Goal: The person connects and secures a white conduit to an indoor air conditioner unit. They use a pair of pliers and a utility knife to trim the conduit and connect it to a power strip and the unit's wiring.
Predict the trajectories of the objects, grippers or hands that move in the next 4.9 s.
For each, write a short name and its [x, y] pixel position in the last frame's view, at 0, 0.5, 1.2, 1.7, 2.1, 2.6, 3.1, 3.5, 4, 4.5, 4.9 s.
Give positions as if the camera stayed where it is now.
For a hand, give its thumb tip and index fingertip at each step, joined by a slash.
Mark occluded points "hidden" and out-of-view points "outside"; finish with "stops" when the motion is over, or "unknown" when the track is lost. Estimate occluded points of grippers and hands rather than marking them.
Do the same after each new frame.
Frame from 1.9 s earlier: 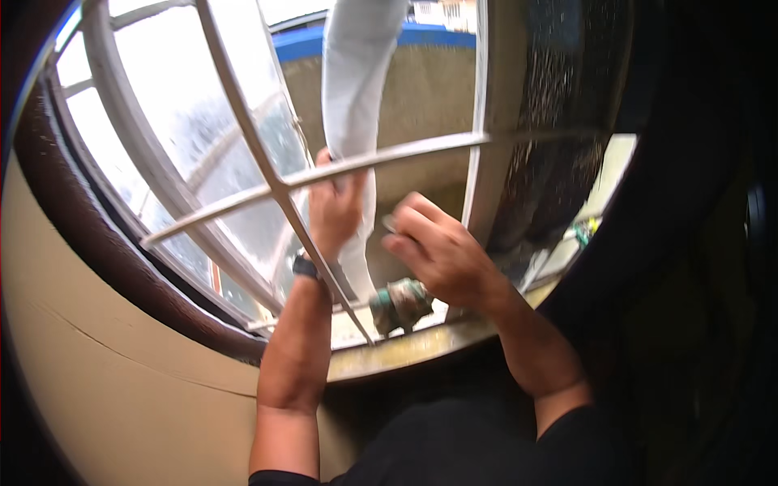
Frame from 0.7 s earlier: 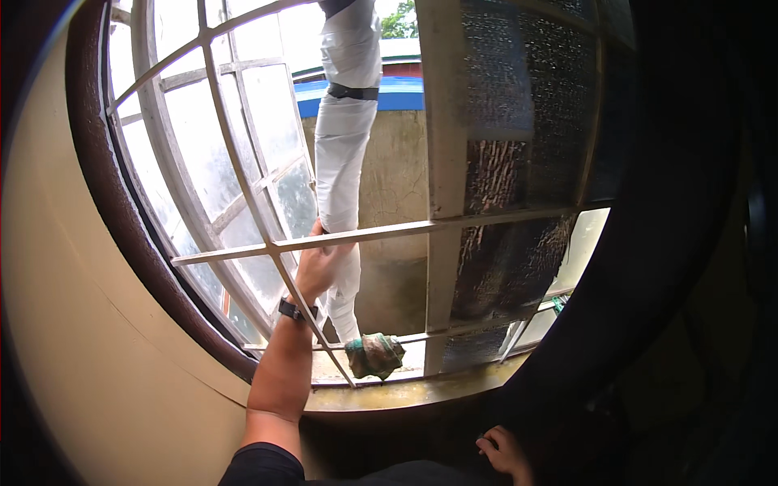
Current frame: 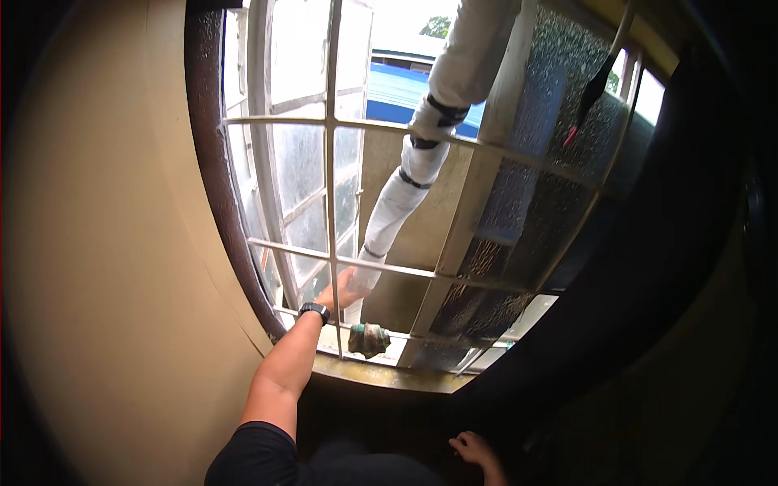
white tape-wrapped conduit: [411, 185] [428, 183] stops
left hand: [367, 292]/[358, 270] [379, 301]/[372, 279] [355, 280]/[352, 271] [384, 474]/[412, 464] outside outside [351, 99]/[341, 112] [355, 114]/[345, 127] [356, 131]/[345, 136] [353, 143]/[344, 117] [344, 136]/[338, 119]
right hand: [449, 440]/[456, 443] [435, 454]/[438, 461] [414, 452]/[418, 459] [425, 455]/[427, 462] outside unknown

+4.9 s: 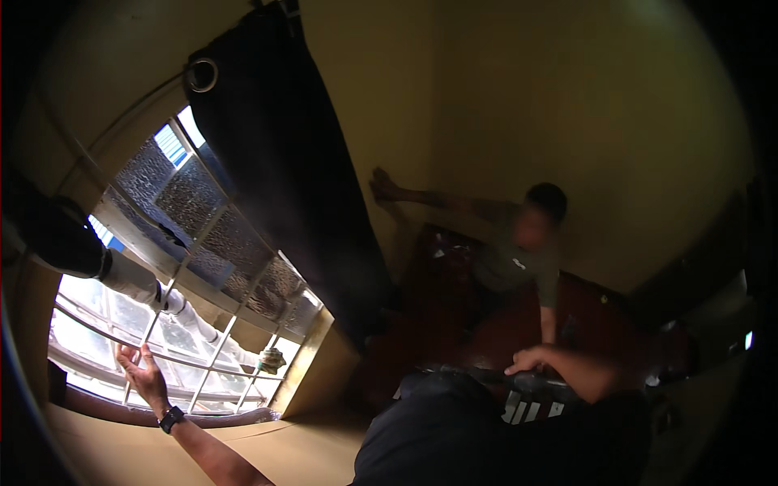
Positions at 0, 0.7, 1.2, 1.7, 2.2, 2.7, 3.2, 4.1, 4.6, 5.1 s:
white power cable with black taped end: [170, 236] [170, 236] [170, 236] [170, 236] [170, 236] [170, 236] [170, 236] [170, 236] [198, 235] [170, 239]
left hand: [139, 345]/[126, 342] [134, 343]/[130, 340] [144, 348]/[137, 348] [170, 326]/[164, 327] [180, 348]/[175, 347] [423, 422]/[419, 418] [429, 439]/[428, 425] [239, 292]/[218, 281] [190, 253]/[185, 240] [405, 428]/[403, 422]
right hand: [504, 375]/[518, 370] [539, 385]/[551, 365] [538, 386]/[546, 370] [531, 382]/[536, 372] [519, 291]/[524, 272] [523, 309]/[522, 283] [519, 311]/[520, 286] [510, 336]/[508, 324] [520, 340]/[521, 326] [515, 304]/[520, 283]

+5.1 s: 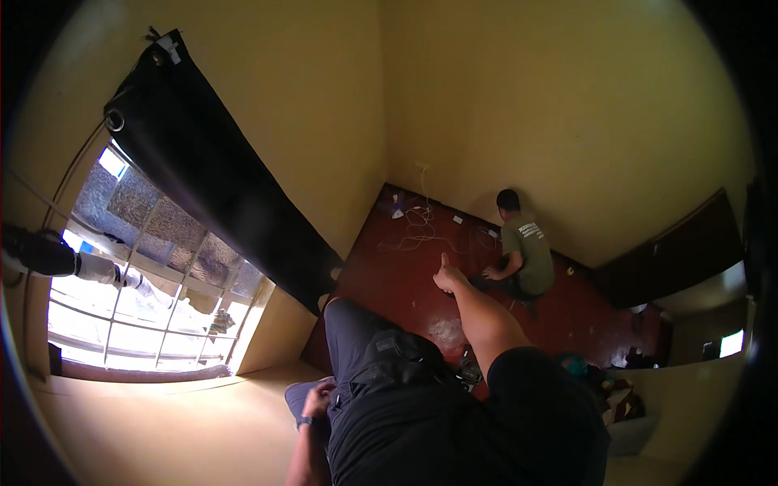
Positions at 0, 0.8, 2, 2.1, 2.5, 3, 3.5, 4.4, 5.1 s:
white power strip with cord: [494, 234] [494, 234] hidden hidden hidden hidden [416, 269] [420, 269] [402, 280]
left hand: [328, 385]/[328, 379] [344, 397]/[345, 387] outside outside outside outside unknown
right hand: [441, 277]/[451, 256] [425, 271]/[443, 250] [428, 258]/[438, 233] [429, 261]/[438, 236] [423, 271]/[429, 246] [416, 280]/[419, 254] [427, 283]/[432, 259] [420, 288]/[425, 269] [415, 277]/[421, 274]

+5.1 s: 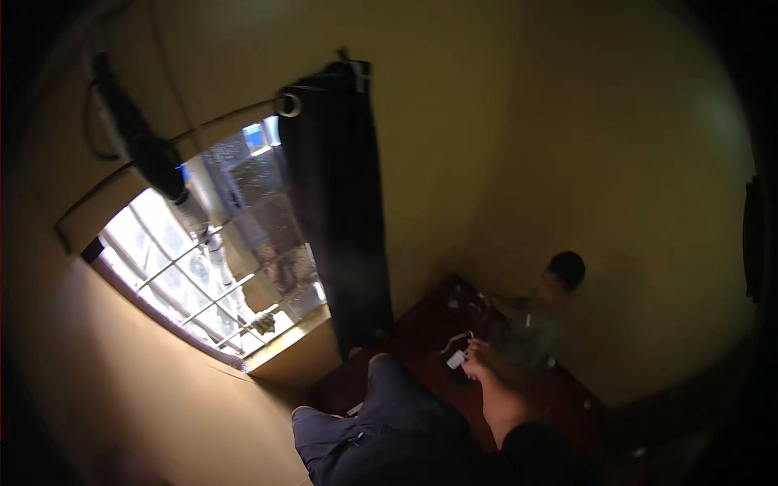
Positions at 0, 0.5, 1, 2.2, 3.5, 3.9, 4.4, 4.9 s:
white power strip with cord: [457, 360] [490, 346] [469, 359] [321, 395] [320, 402] [324, 400] [302, 403] [352, 375]
left hand: [100, 325]/[83, 305] [336, 392]/[339, 374] [377, 407]/[380, 401] [312, 397]/[327, 383] [304, 398]/[330, 383] [307, 397]/[330, 382] [318, 404]/[321, 394] [379, 390]/[377, 384]
right hand: [464, 362]/[470, 361] [498, 347]/[504, 330] [473, 367]/[475, 360] [381, 394]/[378, 381] [491, 313]/[506, 302] [488, 324]/[502, 311] [483, 321]/[488, 321] [400, 367]/[394, 372]

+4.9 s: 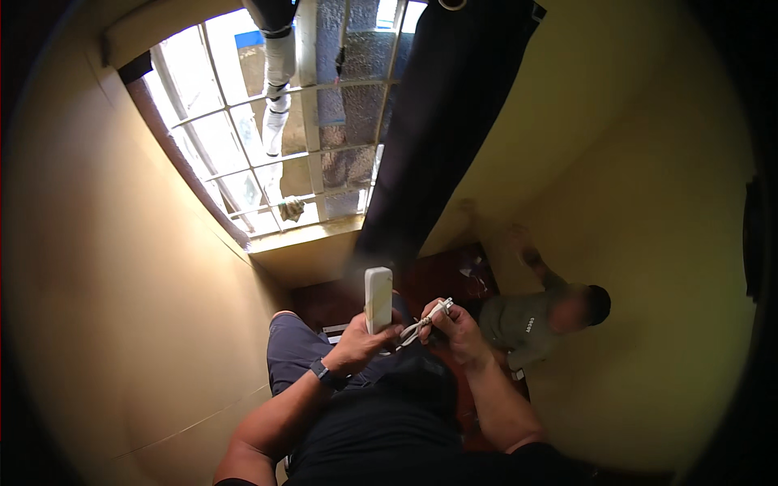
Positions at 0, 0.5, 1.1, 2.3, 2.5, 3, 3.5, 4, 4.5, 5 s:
white power strip with cord: [379, 301] [353, 311] [348, 309] [344, 311] [344, 312] [343, 313] [343, 312] [306, 307] [254, 229] [292, 223]
black electrical tape roll: hidden [411, 328] [402, 330] [395, 333] [393, 336] [392, 334] [391, 332] [455, 302] hidden hidden
left hand: [402, 330]/[400, 321] [383, 336]/[376, 328] [377, 334]/[374, 324] [368, 330]/[370, 318] [362, 330]/[369, 318] [361, 332]/[369, 318] [361, 332]/[369, 318] [299, 297]/[324, 300] [221, 232]/[248, 226] [276, 216]/[303, 226]
right hand: [437, 313]/[427, 316] [407, 316]/[404, 308] [380, 343]/[382, 327] [371, 342]/[380, 330] [370, 344]/[378, 332] [369, 345]/[376, 330] [370, 343]/[377, 330] [456, 280]/[456, 274] [600, 269]/[607, 265] [562, 296]/[568, 295]

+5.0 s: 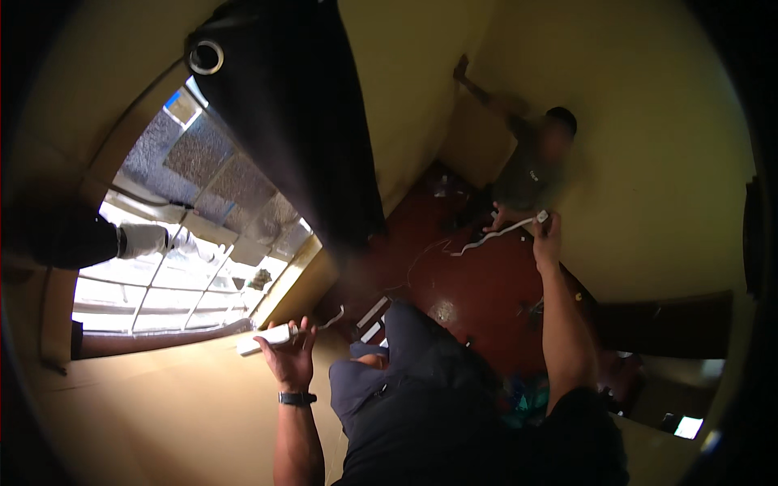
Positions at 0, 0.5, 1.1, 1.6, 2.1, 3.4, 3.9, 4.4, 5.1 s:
white power strip with cord: [267, 339] [300, 346] [361, 328] [301, 327] [374, 343] [499, 188] [457, 173] [356, 276] [261, 263]
white power cable with black taped end: [180, 204] [180, 204] [180, 204] [180, 204] [180, 204] [170, 188] [274, 242] [182, 205] [182, 205]
black electrical tape roll: hidden hidden hidden hidden hidden [515, 194] [513, 192] [415, 286] hidden
left hand: [253, 336]/[277, 323] [331, 345]/[307, 323] [381, 350]/[362, 336] [312, 340]/[323, 334] [372, 354]/[377, 353] [118, 178]/[77, 177] [367, 246]/[364, 229] [319, 297]/[326, 299] [96, 134]/[98, 126]
right hand: [534, 219]/[540, 212] [532, 225]/[540, 219] [401, 380]/[381, 343] [383, 377]/[359, 366] [387, 334]/[374, 315] [498, 189]/[496, 149] [485, 195]/[466, 128] [406, 297]/[409, 250] [491, 366]/[493, 362]

